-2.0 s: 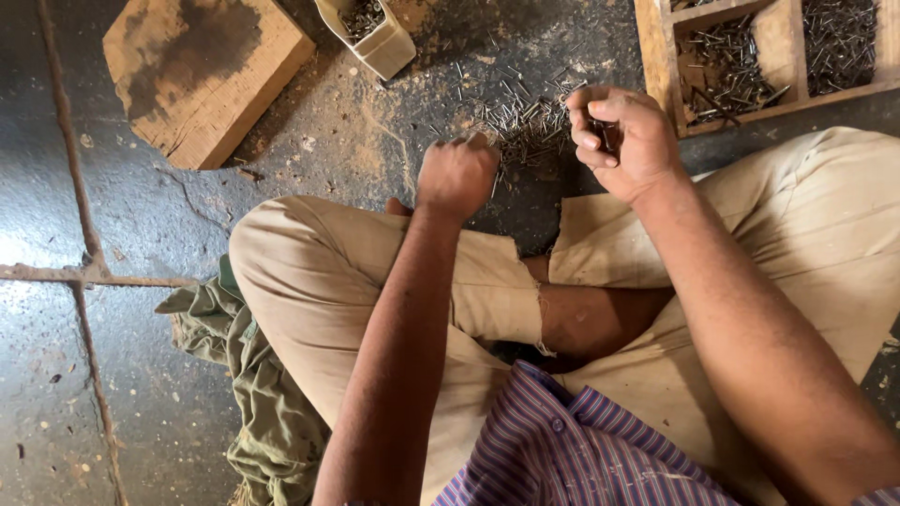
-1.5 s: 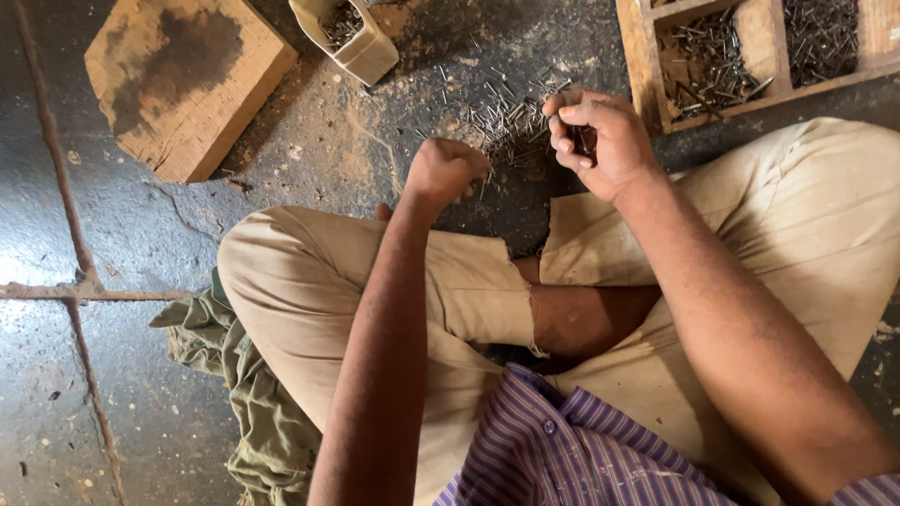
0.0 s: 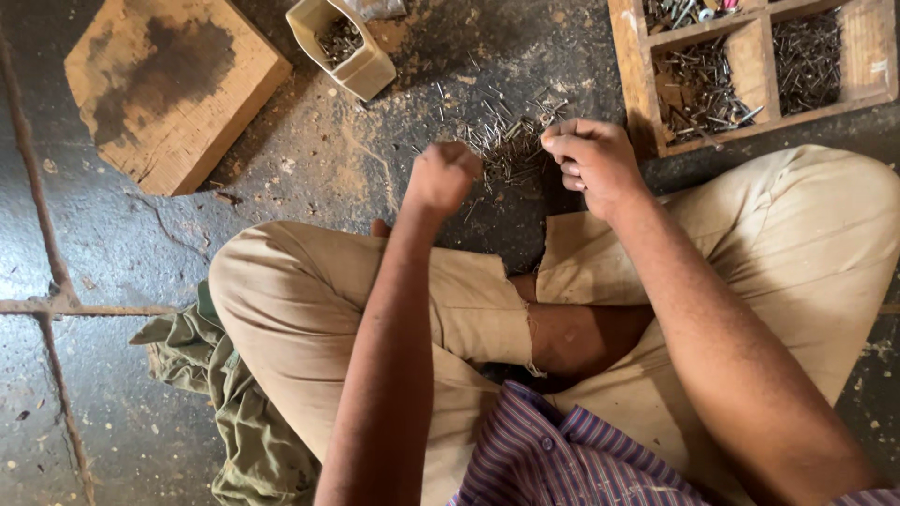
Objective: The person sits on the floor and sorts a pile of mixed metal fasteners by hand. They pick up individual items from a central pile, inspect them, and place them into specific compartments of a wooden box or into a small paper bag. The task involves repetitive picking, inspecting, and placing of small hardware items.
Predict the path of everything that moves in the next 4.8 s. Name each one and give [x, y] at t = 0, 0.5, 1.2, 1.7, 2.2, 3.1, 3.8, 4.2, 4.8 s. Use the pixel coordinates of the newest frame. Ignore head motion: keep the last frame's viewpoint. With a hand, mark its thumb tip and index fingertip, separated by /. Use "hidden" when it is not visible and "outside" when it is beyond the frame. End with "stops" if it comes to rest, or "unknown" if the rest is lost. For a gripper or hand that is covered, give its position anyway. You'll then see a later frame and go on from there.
handful of dark nails: hidden hidden hidden [590, 144] [596, 127] [608, 94] [622, 95] [601, 50] [669, 104]
left hand: [470, 158]/[474, 170] [486, 178]/[481, 178] [466, 161]/[472, 168] [502, 174]/[493, 167] [465, 130]/[477, 146] [476, 112]/[482, 119] [468, 132]/[463, 132] [460, 115]/[467, 134] outside
right hand: [550, 143]/[550, 138] [544, 147]/[546, 141] [503, 144]/[503, 127] [585, 110]/[573, 124] [528, 114]/[529, 102] [609, 54]/[592, 62] [607, 54]/[597, 61] [597, 1]/[586, 12] [656, 77]/[635, 75]

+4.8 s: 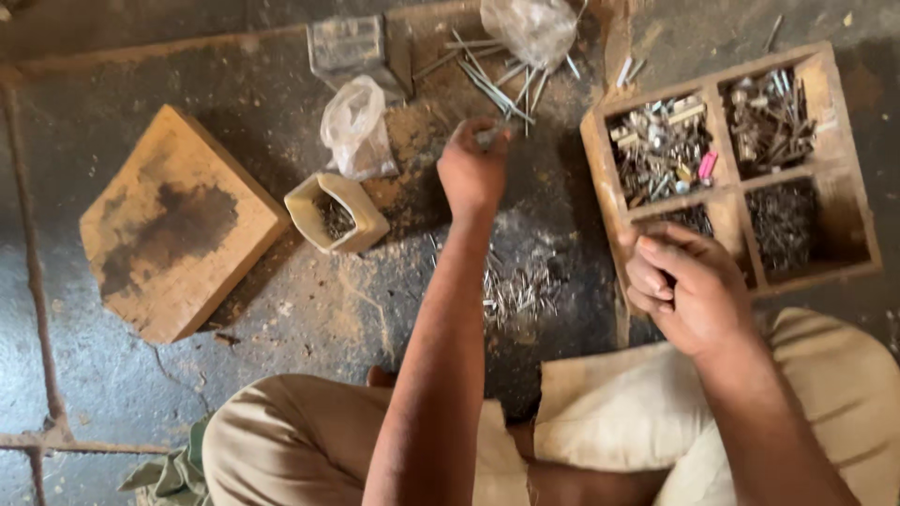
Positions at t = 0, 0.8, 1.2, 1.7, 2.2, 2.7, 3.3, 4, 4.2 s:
handful of dark nails: [667, 281] [671, 294] [673, 301] [553, 357] [294, 225] [328, 208] hidden hidden hidden
left hand: [509, 136]/[492, 132] [512, 111]/[502, 115] [455, 250]/[471, 263] [522, 289]/[554, 293] [228, 196]/[278, 221] [272, 168]/[310, 172] [397, 358]/[382, 355] [400, 356]/[389, 358] [412, 348]/[402, 347]
right hand: [651, 252]/[631, 246] [628, 252]/[613, 246] [661, 259]/[638, 253] [519, 379]/[519, 371] [649, 332]/[647, 314] [631, 312]/[631, 300] [647, 316]/[643, 303] [633, 305]/[630, 294] [637, 292]/[634, 283]

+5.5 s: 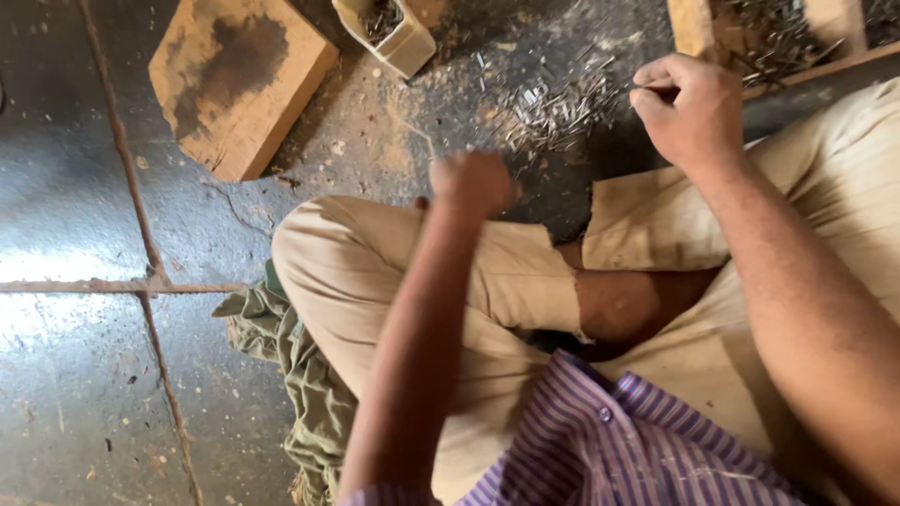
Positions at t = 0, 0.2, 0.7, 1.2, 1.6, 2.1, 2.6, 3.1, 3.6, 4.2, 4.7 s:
left hand: [511, 171]/[498, 171] [535, 233]/[523, 230] [538, 225]/[524, 212] [518, 226]/[514, 211] [525, 188]/[507, 203] [520, 152]/[527, 164] [529, 168]/[513, 162] [546, 149]/[535, 142] [543, 138]/[537, 150] [521, 99]/[537, 98] [534, 130]/[534, 130]
right hand: [640, 95]/[644, 82] [642, 90]/[643, 86] [633, 94]/[634, 89] [615, 126]/[618, 115] [621, 113]/[628, 107] [627, 115]/[630, 110] [632, 107]/[637, 94] [634, 91]/[637, 74] [605, 116]/[593, 89] [587, 143]/[581, 114] [628, 92]/[614, 65]

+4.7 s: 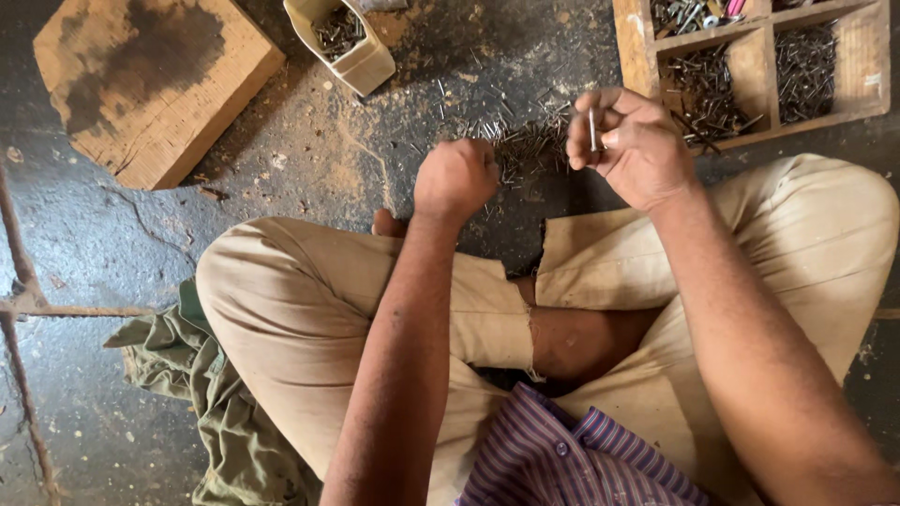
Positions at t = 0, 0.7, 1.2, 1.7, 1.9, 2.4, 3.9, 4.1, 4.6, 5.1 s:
handful of metal screws: [595, 134] [600, 116] [603, 104] [617, 89] [605, 80] hidden hidden hidden [581, 115] [575, 120]
left hand: [491, 161]/[491, 160] [493, 158]/[497, 156] [490, 157]/[496, 154] [494, 161]/[495, 146] [502, 153]/[488, 155] [491, 164]/[494, 151] [472, 158]/[477, 166] [475, 156]/[485, 156] [491, 171]/[487, 169] [472, 132]/[476, 136]
right hand: [593, 141]/[581, 112] [557, 145]/[544, 122] [596, 110]/[589, 91] [607, 102]/[602, 83] [605, 83]/[597, 75] [556, 129]/[547, 108] [561, 133]/[551, 114] [562, 136]/[555, 119] [555, 131]/[563, 112] [568, 112]/[556, 105]

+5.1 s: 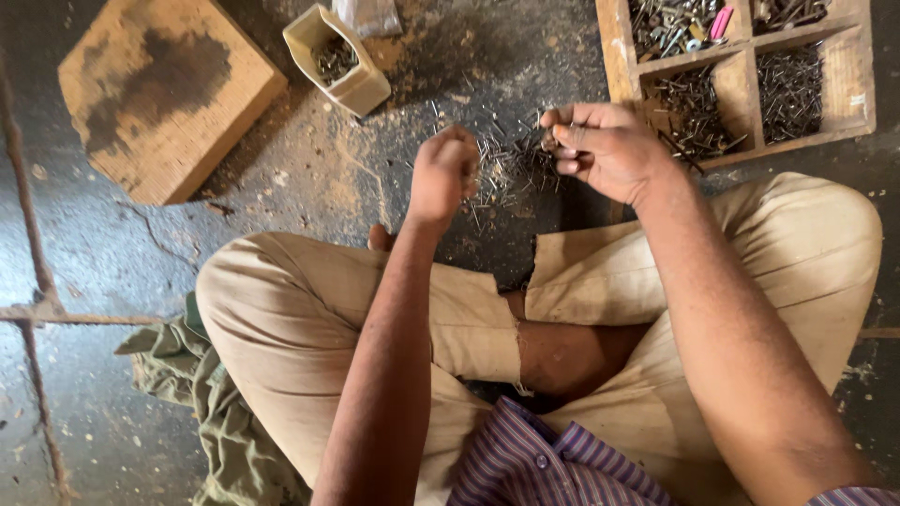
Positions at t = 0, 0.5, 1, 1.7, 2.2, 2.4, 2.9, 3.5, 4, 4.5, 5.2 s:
pile of small nails: [513, 166] [513, 166] [513, 166] [513, 166] [513, 166] [513, 166] [513, 166] [535, 142] [544, 152] [551, 145] [559, 129]
handful of metal screws: [565, 141] [539, 148] [525, 164] hidden hidden hidden hidden hidden hidden hidden hidden
small bunch of screws: hidden hidden hidden hidden hidden hidden hidden hidden [737, 141] [727, 142] [733, 119]
left hand: [468, 152]/[472, 156] [450, 131]/[519, 133] [470, 127]/[534, 133] outside [435, 155]/[441, 143] [454, 156]/[460, 143] [429, 131]/[423, 122] [539, 163]/[513, 100] [538, 158]/[509, 98] [506, 154]/[445, 137] [555, 84]/[523, 28]
right hand: [558, 133]/[548, 127] [543, 142]/[537, 132] [558, 123]/[538, 110] [597, 210]/[602, 199] [579, 149]/[580, 129] [534, 131]/[529, 102] [517, 117]/[509, 103] [627, 125]/[628, 118] [735, 153]/[741, 133] [736, 147]/[738, 128] [744, 130]/[738, 115]

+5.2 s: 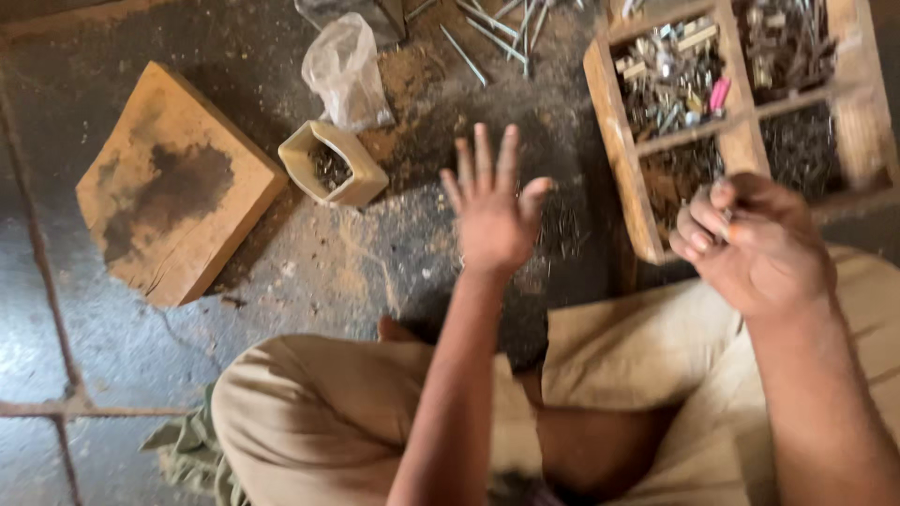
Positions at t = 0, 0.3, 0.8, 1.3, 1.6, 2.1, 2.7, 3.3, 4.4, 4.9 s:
pile of small nails: [551, 225] [512, 250] stops
small bunch of screws: [728, 225] [737, 233] [596, 249] [577, 246] [564, 244] [543, 241] [534, 245] [539, 216] [541, 199] hidden
left hand: [543, 180]/[506, 129] [483, 276]/[451, 245] [477, 265]/[475, 252] [474, 252]/[478, 248] [471, 251]/[470, 247] [473, 256]/[476, 254] [479, 239]/[469, 217] [485, 236]/[473, 239] [482, 244]/[473, 233] [453, 223]/[473, 225]
right hand: [742, 237]/[734, 221] [753, 244]/[741, 232] [587, 265]/[584, 248] [513, 280]/[504, 266] [510, 276]/[508, 263] [541, 237]/[542, 223] [524, 239]/[523, 225] [521, 220]/[520, 207] [536, 196]/[531, 189] [518, 213]/[513, 200]

